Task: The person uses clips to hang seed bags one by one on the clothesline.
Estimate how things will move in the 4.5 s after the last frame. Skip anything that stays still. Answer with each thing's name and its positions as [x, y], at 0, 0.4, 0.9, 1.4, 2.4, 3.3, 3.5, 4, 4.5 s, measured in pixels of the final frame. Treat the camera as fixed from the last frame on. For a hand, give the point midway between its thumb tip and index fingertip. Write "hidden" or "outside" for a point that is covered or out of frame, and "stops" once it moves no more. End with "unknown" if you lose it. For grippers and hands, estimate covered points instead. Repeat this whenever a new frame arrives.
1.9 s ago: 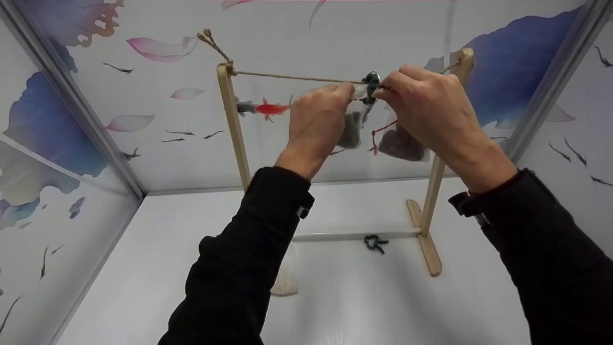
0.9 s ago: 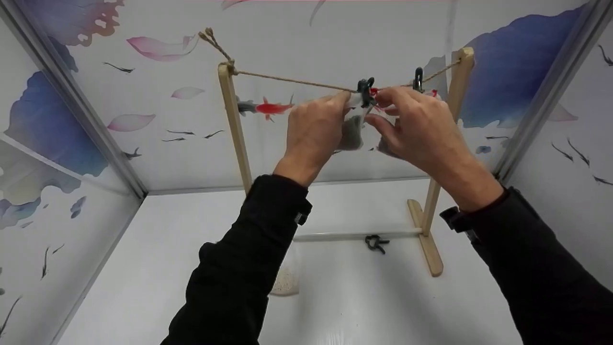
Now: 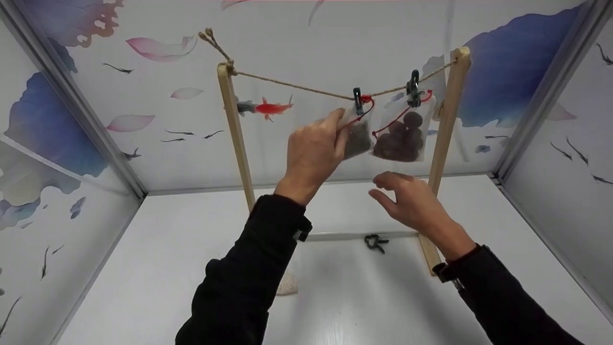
dark green clip: [375, 242] [375, 242] [373, 241] [372, 242] [346, 268] [334, 281] [334, 281] [334, 281] [337, 270]
left hand: [351, 123] [336, 154] [334, 225] [339, 251] [341, 270] [340, 285] [340, 284] [341, 284] [345, 272]
right hand: [376, 189] [383, 221] [383, 244] [381, 254] [362, 281] [351, 293] [351, 292] [351, 292] [355, 269]

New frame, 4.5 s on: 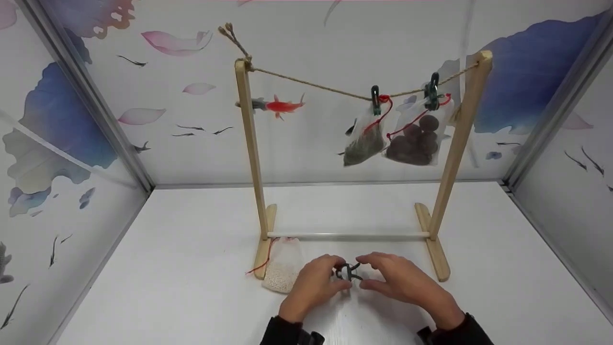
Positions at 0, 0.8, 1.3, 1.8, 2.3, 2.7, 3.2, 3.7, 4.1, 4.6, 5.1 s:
dark green clip: [348, 272] [350, 264] [349, 264] [349, 262] [350, 262] [352, 262] [353, 257] [361, 249] [370, 241] stops
left hand: [352, 274] [355, 265] [355, 265] [354, 264] [356, 265] [359, 265] [359, 260] [349, 252] [286, 242] [284, 256] [288, 256]
right hand: [362, 272] [361, 265] [361, 265] [361, 262] [361, 264] [363, 264] [365, 261] [374, 251] [382, 244] stops

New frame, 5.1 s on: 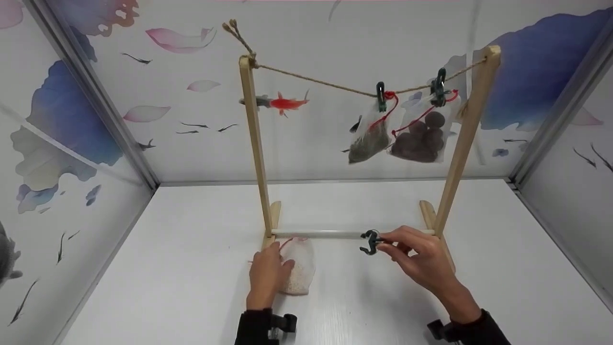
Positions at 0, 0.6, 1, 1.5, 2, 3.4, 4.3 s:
dark green clip: [371, 241] [370, 243] [369, 244] [369, 244] [368, 245] [356, 201] [327, 117]
mesh bag of white seeds: [298, 267] [300, 276] [302, 269] [303, 267] [306, 276] [316, 210] [308, 161]
left hand: [292, 253] [293, 257] [298, 248] [300, 241] [304, 257] [321, 197] [315, 133]
right hand: [383, 244] [381, 245] [381, 246] [381, 246] [380, 248] [367, 211] [334, 128]

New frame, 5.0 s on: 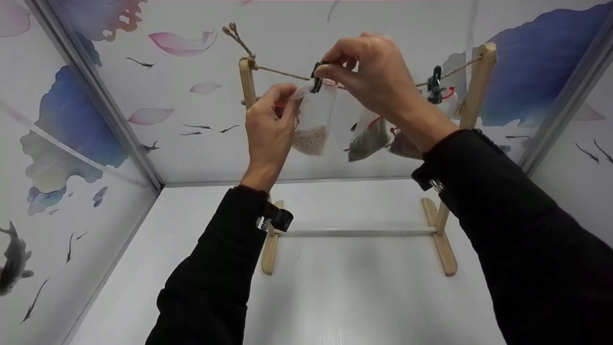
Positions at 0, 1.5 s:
left hand: [306, 97] [304, 136]
right hand: [325, 73] [398, 147]

